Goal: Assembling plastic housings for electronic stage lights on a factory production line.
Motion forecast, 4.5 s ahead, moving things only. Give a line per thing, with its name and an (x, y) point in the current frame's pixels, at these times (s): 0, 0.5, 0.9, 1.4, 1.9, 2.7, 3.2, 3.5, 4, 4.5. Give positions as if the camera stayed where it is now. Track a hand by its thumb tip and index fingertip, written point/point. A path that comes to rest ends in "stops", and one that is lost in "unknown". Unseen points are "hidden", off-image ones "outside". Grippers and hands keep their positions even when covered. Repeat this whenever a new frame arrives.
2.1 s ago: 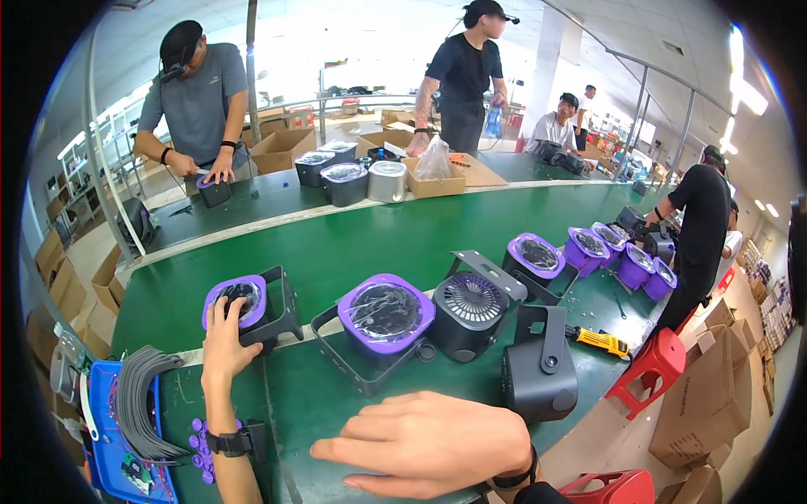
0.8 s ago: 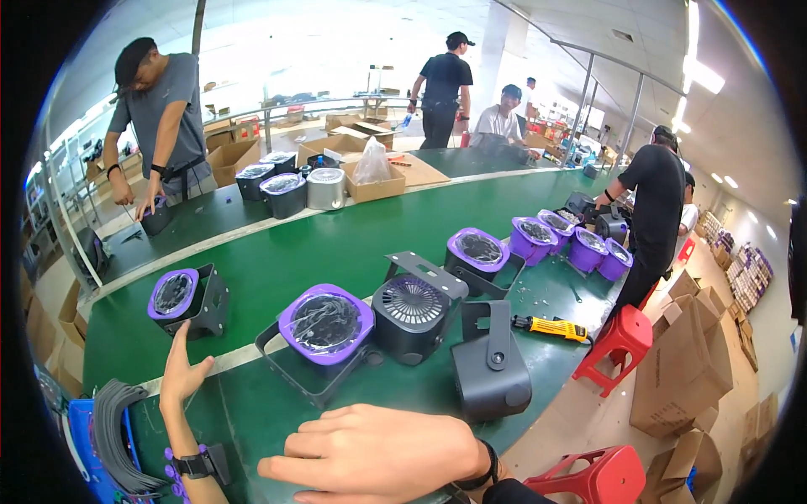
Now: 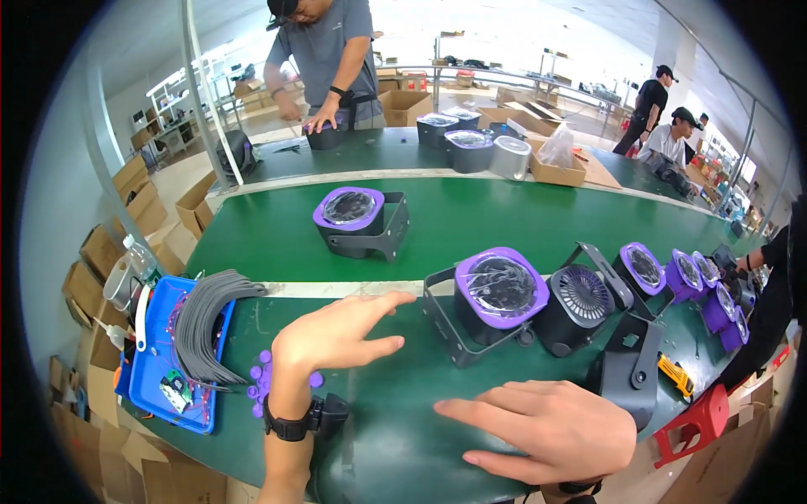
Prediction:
black stage light with purple rim and bracket: (497, 296) (497, 296) (485, 298) (465, 335) stops
left hand: (401, 345)/(408, 298) (438, 363)/(458, 324) (437, 368)/(448, 339) (426, 393)/(434, 359) (430, 379)/(445, 339) (427, 377)/(443, 334) (427, 376)/(444, 333) (426, 374)/(442, 332) (428, 374)/(449, 330) (411, 376)/(441, 330)
right hand: (470, 456)/(442, 405) (463, 448)/(457, 406) (457, 448)/(458, 406) (455, 455)/(452, 410) (457, 454)/(448, 404) (459, 457)/(458, 412) (460, 455)/(458, 411) (457, 455)/(458, 414) stops

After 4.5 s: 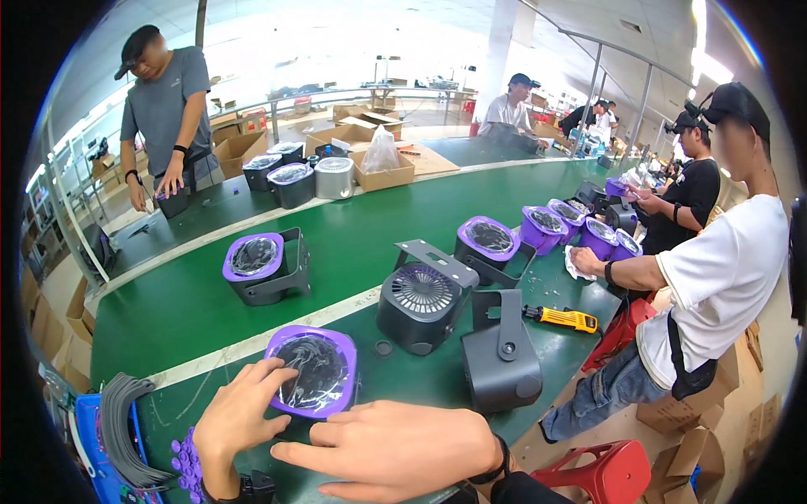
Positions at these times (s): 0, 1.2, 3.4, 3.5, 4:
left hand: (285, 425)/(291, 375) (286, 417)/(287, 372) (296, 386)/(264, 370) (294, 386)/(269, 363) (317, 412)/(306, 360)
right hand: (333, 488)/(313, 451) (332, 487)/(311, 451) (324, 463)/(309, 420) (324, 465)/(308, 422) (322, 468)/(295, 431)

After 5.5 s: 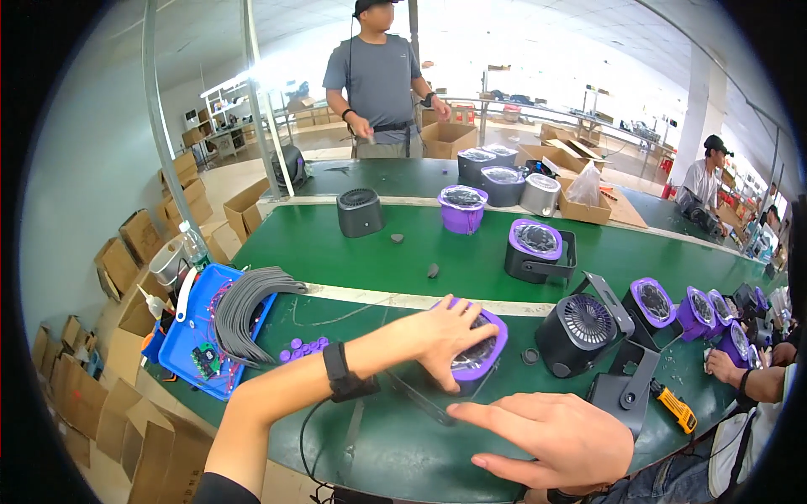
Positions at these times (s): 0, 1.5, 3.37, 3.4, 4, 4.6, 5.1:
black stage light with purple rim and bracket: (464, 346) (417, 301) (403, 305) stops
left hand: (447, 382)/(492, 325) (423, 336)/(406, 275) unknown
right hand: (477, 462)/(454, 410) (458, 462)/(441, 415) (469, 460)/(445, 409) stops

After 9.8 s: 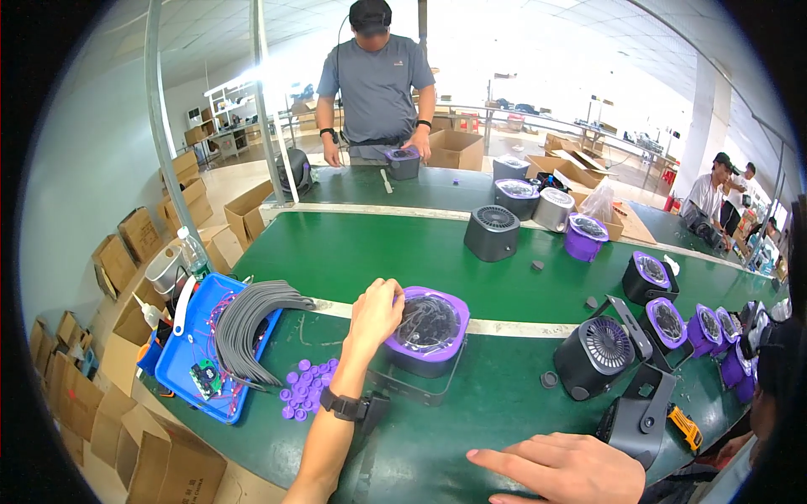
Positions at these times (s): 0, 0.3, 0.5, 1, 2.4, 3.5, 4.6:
black stage light with purple rim and bracket: (426, 331) (426, 331) (439, 326) (427, 326) (362, 255) stops
black stage light with purple rim and bracket: (633, 426) (633, 426) (633, 426) (633, 426) (633, 426) (618, 457) (465, 383)
left hand: (402, 296)/(396, 295) (405, 292)/(400, 290) (407, 301)/(396, 282) (468, 349)/(451, 299) (440, 420)/(466, 373) (458, 431)/(483, 384) (479, 400)/(490, 360)

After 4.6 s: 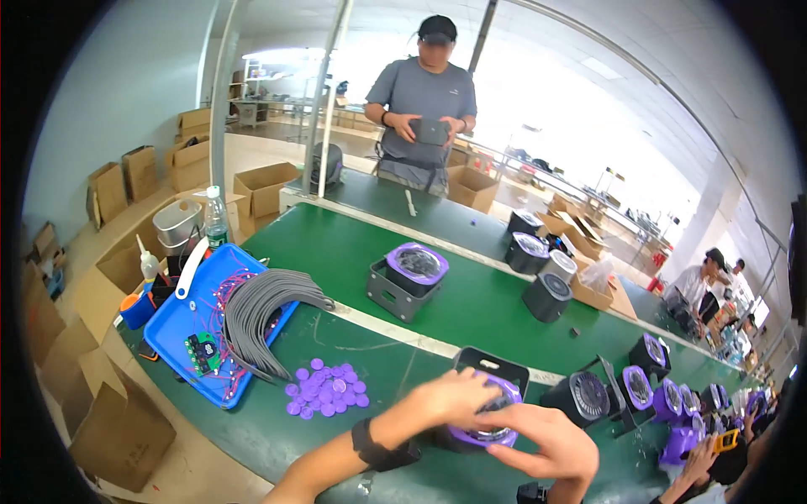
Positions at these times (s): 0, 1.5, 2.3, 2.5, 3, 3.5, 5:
left hand: (480, 426)/(493, 392) (467, 435)/(497, 398) (467, 436)/(496, 398) (466, 437)/(496, 399) (467, 438)/(496, 398) (467, 439)/(496, 398) (474, 447)/(494, 398)
right hand: (490, 453)/(479, 424) (517, 485)/(498, 439) (514, 489)/(496, 442) stops

